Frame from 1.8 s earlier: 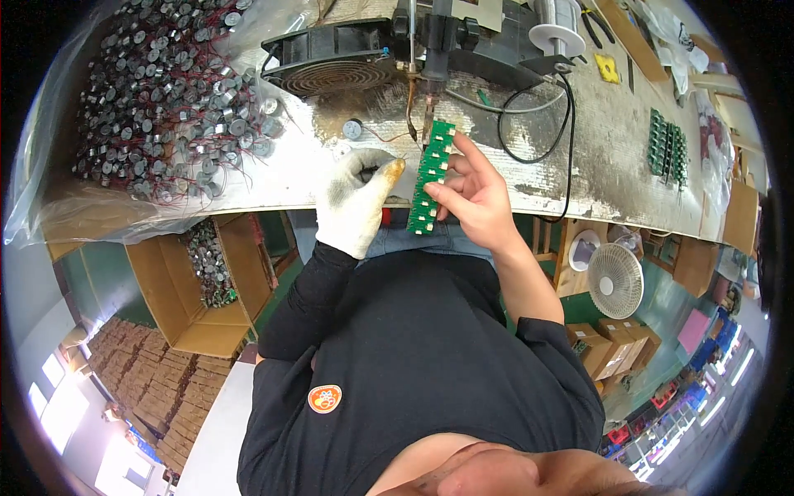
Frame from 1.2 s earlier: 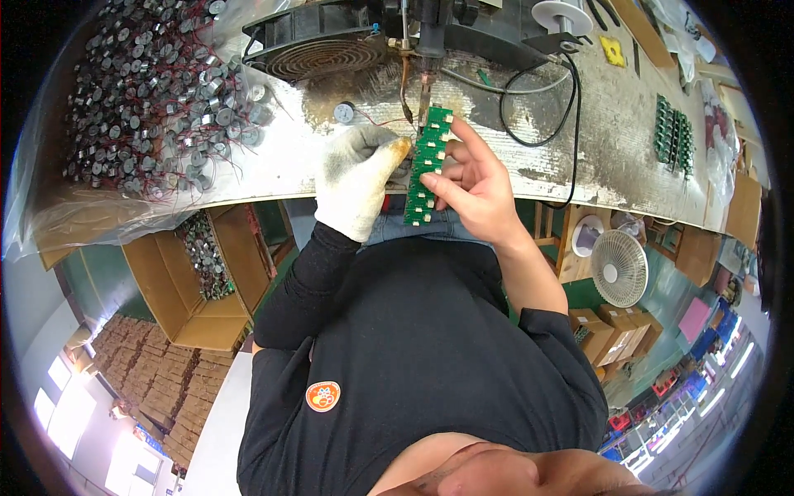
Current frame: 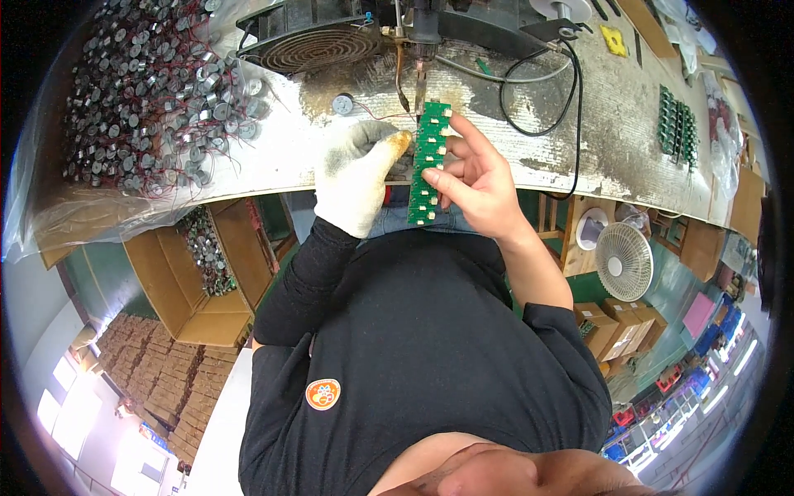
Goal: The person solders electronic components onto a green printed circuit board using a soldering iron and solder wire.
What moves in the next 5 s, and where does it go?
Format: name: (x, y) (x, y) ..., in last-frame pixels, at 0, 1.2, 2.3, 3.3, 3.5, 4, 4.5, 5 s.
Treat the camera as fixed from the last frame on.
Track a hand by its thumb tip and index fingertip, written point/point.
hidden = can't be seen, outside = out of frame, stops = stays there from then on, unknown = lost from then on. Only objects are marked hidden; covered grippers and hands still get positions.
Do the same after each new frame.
green circuit board strip: (429, 164) (447, 143) (437, 139) (429, 143) (430, 139) (430, 140) stops
left hand: (399, 139)/(404, 137) (314, 127)/(295, 110) (257, 130)/(261, 118) (396, 138)/(400, 138) stops
right hand: (433, 177)/(445, 112) (449, 153)/(473, 102) (433, 165)/(459, 100) (429, 173)/(442, 111) stops

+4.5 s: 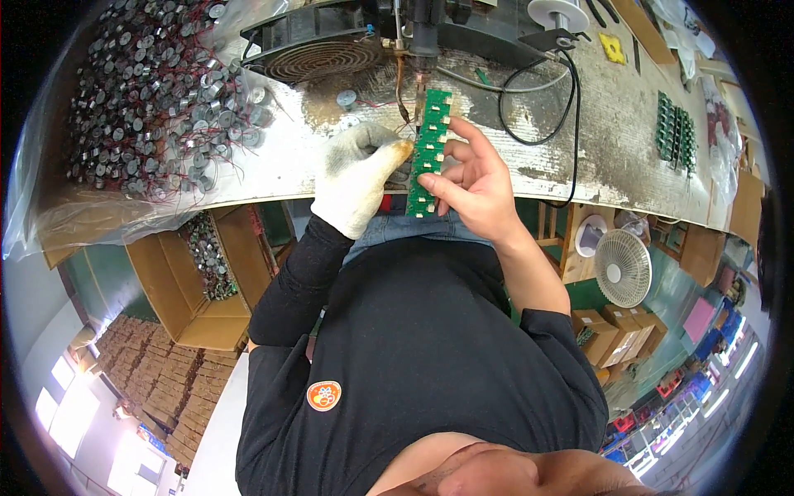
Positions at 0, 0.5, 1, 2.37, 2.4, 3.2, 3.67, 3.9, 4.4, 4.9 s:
green circuit board strip: (429, 153) (428, 154) (429, 155) (432, 143) (431, 144) (430, 142) (426, 142) (424, 143) (429, 142) (434, 131)
left hand: (399, 144)/(402, 146) (401, 148)/(402, 149) (405, 149)/(405, 152) (229, 87)/(242, 77) (230, 86)/(240, 77) (300, 137)/(299, 122) (371, 153)/(365, 139) (380, 158)/(379, 154) (391, 152)/(397, 153) (394, 145)/(399, 145)

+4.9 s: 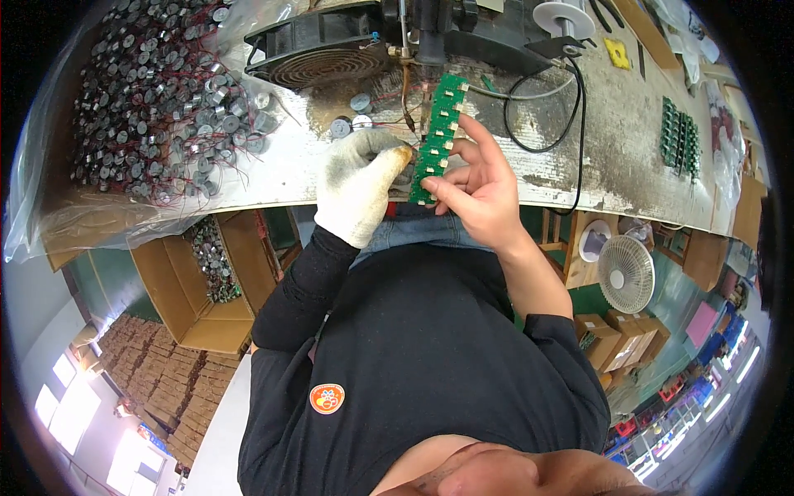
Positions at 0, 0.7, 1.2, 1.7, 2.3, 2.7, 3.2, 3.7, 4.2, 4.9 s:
round metal buzzer with wires: hidden hidden hidden hidden hidden (257, 148) (338, 176) (330, 150) hidden hidden
left hand: (399, 152)/(404, 152) (398, 155)/(403, 157) (399, 156)/(403, 154) (391, 165)/(371, 138) (267, 118)/(252, 120) (252, 133)/(250, 129) (347, 151)/(343, 141) (397, 158)/(397, 159) (400, 151)/(402, 149) (402, 153)/(403, 153)
right hand: (433, 185)/(457, 117) (432, 190)/(453, 124) (433, 190)/(456, 121) (442, 178)/(468, 116) (440, 169)/(462, 111) (438, 171)/(461, 112) (437, 175)/(458, 113) stops

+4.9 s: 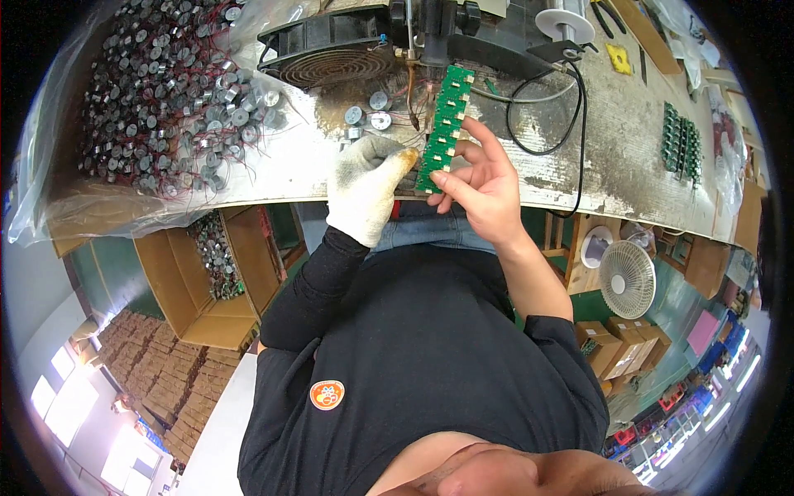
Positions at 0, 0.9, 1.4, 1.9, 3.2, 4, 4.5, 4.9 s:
green circuit board strip: (444, 129) (443, 130) (446, 126) (442, 123) (444, 124) (444, 121) (450, 109) (452, 106)
round metal buzzer with wires: (380, 100) (380, 100) (380, 100) (380, 100) (380, 100) (380, 100) (380, 100) (399, 86)
round metal buzzer with wires: hidden hidden hidden (243, 119) (274, 135) hidden hidden hidden
left hand: (407, 154)/(408, 153) (408, 155)/(407, 156) (326, 146)/(309, 131) (258, 140)/(253, 128) (265, 146)/(256, 136) (407, 167)/(407, 164) (411, 160)/(410, 163) (410, 157)/(414, 155)
right hand: (441, 178)/(458, 119) (440, 179)/(456, 120) (443, 172)/(460, 120) (440, 167)/(454, 118) (441, 169)/(456, 119) (444, 169)/(452, 123) (446, 161)/(454, 116) (447, 157)/(458, 112)

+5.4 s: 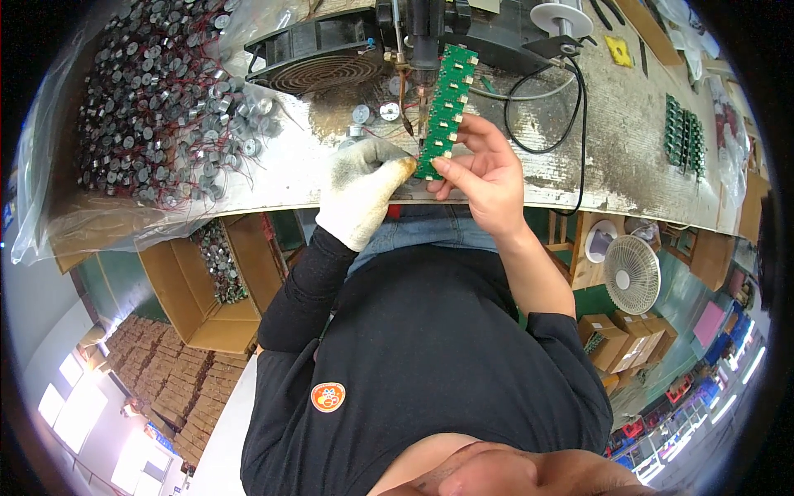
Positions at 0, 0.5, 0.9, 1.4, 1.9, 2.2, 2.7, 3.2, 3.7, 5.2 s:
green circuit board strip: (447, 112) (446, 115) (445, 117) (459, 113) (448, 114) (448, 113) (447, 115) (446, 114) (449, 114) (457, 95)
round metal buzzer with wires: (361, 114) (361, 114) (361, 114) (361, 114) (361, 114) (361, 114) (361, 114) (361, 114) (361, 114) (391, 101)
round metal buzzer with wires: hidden hidden hidden hidden (234, 143) (247, 132) (254, 149) (300, 161) (312, 168) hidden
left hand: (405, 162)/(408, 163) (403, 156)/(408, 159) (406, 160)/(407, 162) (340, 167)/(316, 147) (248, 137)/(225, 124) (263, 125)/(239, 124) (272, 169)/(262, 158) (286, 159)/(274, 156) (294, 156)/(291, 139) (405, 156)/(407, 155)

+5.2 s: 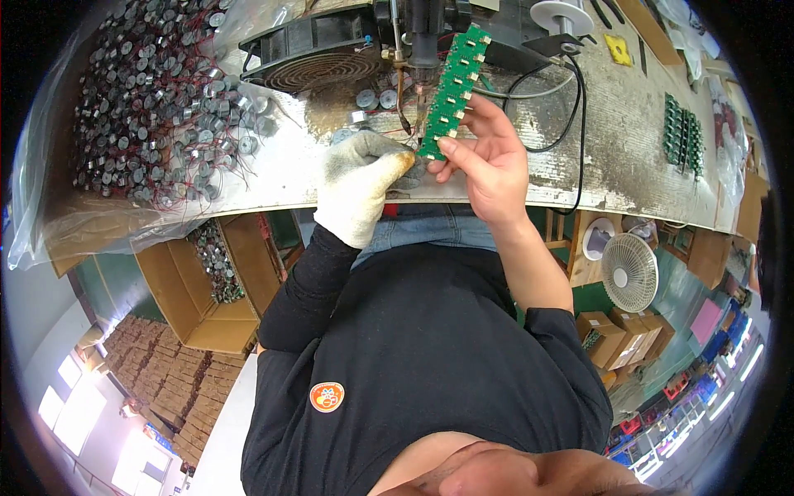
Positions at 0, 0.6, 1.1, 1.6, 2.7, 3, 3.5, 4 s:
green circuit board strip: (454, 92) (456, 94) (449, 97) (451, 97) (485, 194) (515, 230) (521, 164) (518, 108)
left hand: (401, 154)/(403, 153) (401, 158)/(403, 155) (400, 159)/(405, 157) (402, 156)/(408, 158) (439, 234)/(444, 222) (508, 227)/(515, 215) (545, 179)/(538, 145) (523, 118)/(527, 103)
right hand: (446, 145)/(459, 96) (446, 148)/(459, 99) (444, 151)/(454, 101) (444, 150)/(455, 99) (477, 240)/(487, 196) (544, 254)/(560, 225) (587, 165)/(578, 171) (569, 109)/(559, 115)

